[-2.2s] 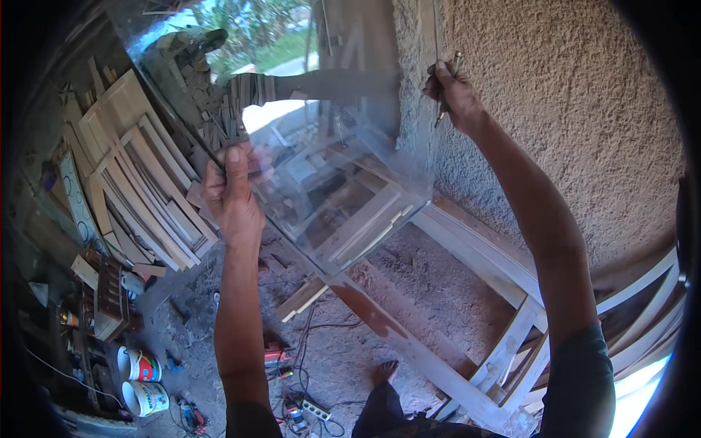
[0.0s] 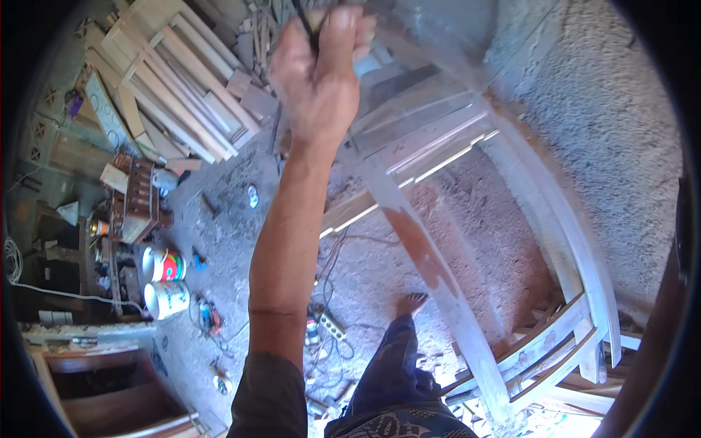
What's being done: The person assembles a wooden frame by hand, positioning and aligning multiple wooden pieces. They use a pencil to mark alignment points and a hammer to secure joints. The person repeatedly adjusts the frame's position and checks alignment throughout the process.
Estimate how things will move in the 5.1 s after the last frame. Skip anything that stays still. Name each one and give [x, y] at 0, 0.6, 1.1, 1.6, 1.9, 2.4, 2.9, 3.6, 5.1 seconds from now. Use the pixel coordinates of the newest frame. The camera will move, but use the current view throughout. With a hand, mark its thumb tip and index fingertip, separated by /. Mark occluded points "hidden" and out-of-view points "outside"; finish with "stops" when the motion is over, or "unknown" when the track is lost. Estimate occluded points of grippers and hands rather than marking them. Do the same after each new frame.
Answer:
clear glass pane: [438, 55] [569, 51] [595, 281] [539, 280] [514, 268] [502, 266] [498, 263] stops
pen-shaped glass cutter: hidden hidden hidden [598, 373] [568, 365] [549, 362] [545, 362] stops
left hand: [320, 22]/[330, 21] [447, 148]/[439, 139] [480, 263]/[498, 265] [477, 308]/[487, 300] [461, 311]/[477, 301] [445, 322]/[468, 298] [450, 325]/[467, 297] [448, 322]/[466, 295] [387, 186]/[364, 161]

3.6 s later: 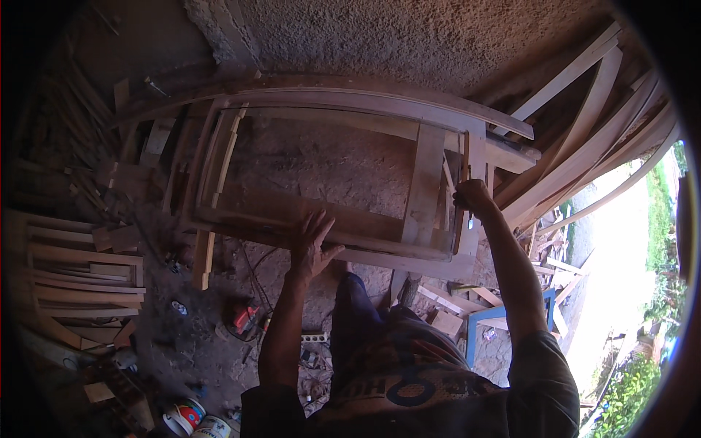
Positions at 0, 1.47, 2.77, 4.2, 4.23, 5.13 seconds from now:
pen-shaped glass cutter: [470, 197] [472, 199] [495, 231] [493, 289] [488, 302] hidden
left hand: [342, 248]/[332, 217] [225, 201]/[201, 200] [262, 236]/[233, 233] [313, 303]/[295, 296] [309, 302]/[292, 296] [212, 200]/[203, 190]
right hand: [456, 186]/[459, 191] [463, 187]/[462, 193] [489, 221]/[493, 219] [496, 261]/[502, 248] [489, 267]/[495, 253] [398, 359]/[401, 353]

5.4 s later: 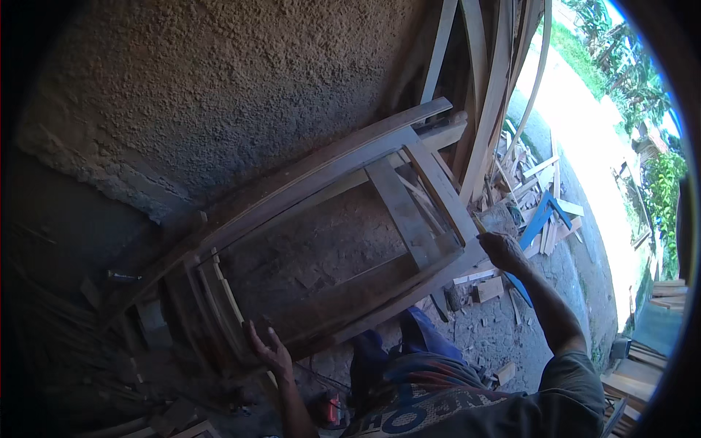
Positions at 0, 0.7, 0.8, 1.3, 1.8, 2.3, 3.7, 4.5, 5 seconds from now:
flat metal file with handle: hidden [421, 129] [427, 126] [512, 189] [496, 238] [493, 228] [460, 244] [458, 248] [435, 259]
left hand: [272, 329]/[252, 321] [344, 334]/[311, 331] [344, 332]/[311, 329] [348, 320]/[311, 325] [345, 318]/[304, 335] [342, 315]/[302, 332] [347, 308]/[308, 329] stops
right hand: [485, 245]/[481, 241] [434, 132]/[425, 125] [439, 132]/[430, 123] [503, 186]/[497, 172] [496, 241]/[473, 240] [486, 239]/[462, 246] [451, 257]/[427, 265] [447, 263]/[423, 270] [433, 269]/[407, 277]

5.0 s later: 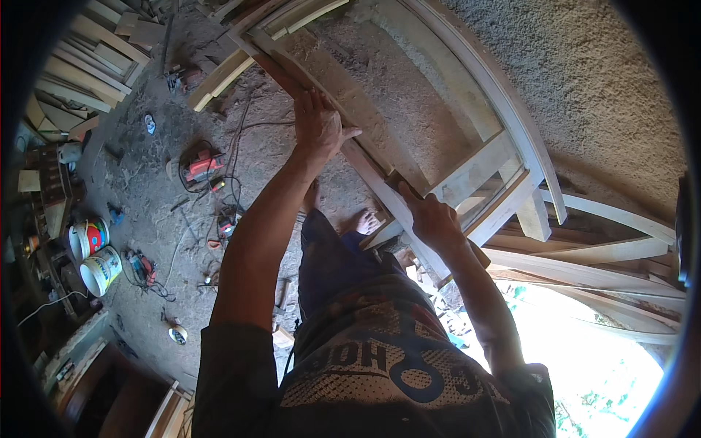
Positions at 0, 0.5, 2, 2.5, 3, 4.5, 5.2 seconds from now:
flat metal file with handle: [436, 217] [439, 219] [422, 189] [419, 188] [427, 200] [396, 164] [393, 166]
left hand: [357, 130]/[321, 93] [357, 130]/[321, 95] [333, 118]/[325, 95] [329, 122]/[325, 97] [327, 122]/[326, 96] [294, 85]/[291, 64] [292, 86]/[289, 62]
right hand: [424, 217]/[409, 189] [422, 212]/[407, 186] [402, 182]/[385, 157] [398, 185]/[383, 158] [405, 191]/[388, 165] [385, 165]/[366, 140] [388, 173]/[367, 145]

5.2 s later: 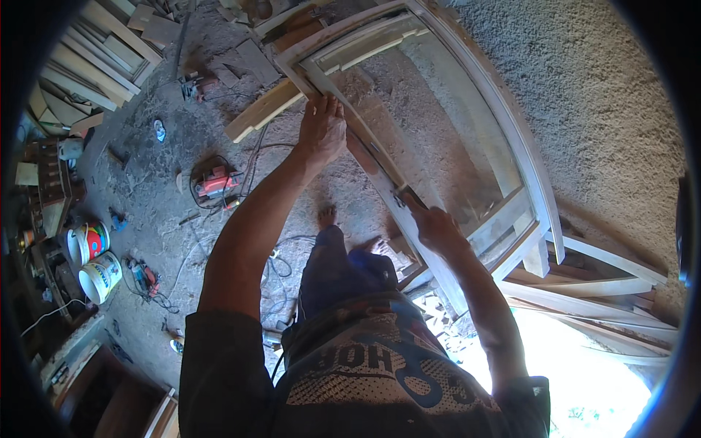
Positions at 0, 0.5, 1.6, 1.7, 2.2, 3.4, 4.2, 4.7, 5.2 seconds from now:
flat metal file with handle: [432, 221] [425, 211] [412, 188] [425, 202] [415, 189] [404, 168] [407, 172] [387, 144] [393, 152]
right hand: [426, 228]/[409, 199] [414, 210]/[398, 182] [404, 196]/[388, 166] [409, 199]/[392, 169] [405, 196]/[388, 166] [394, 174]/[373, 142] [392, 171]/[371, 139] [376, 151]/[358, 125] [373, 152]/[358, 125]

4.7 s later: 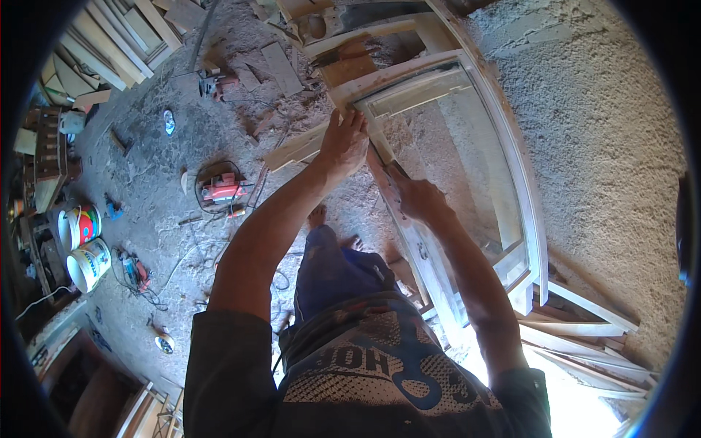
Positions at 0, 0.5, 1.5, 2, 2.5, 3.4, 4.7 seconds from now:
flat metal file with handle: [417, 196] [422, 205] [444, 246] [414, 194] [417, 195] [403, 168] [397, 164]
left hand: [357, 144]/[362, 119] [356, 144]/[361, 120] [357, 141]/[361, 118] [352, 126]/[356, 104] [342, 112]/[347, 93] [346, 114]/[345, 98] [401, 215]/[403, 191]
right hand: [406, 201]/[392, 172] [404, 202]/[392, 172] [431, 247]/[418, 216] [400, 195]/[389, 168] [399, 191]/[390, 161] [389, 169]/[378, 145] [380, 167]/[375, 141]

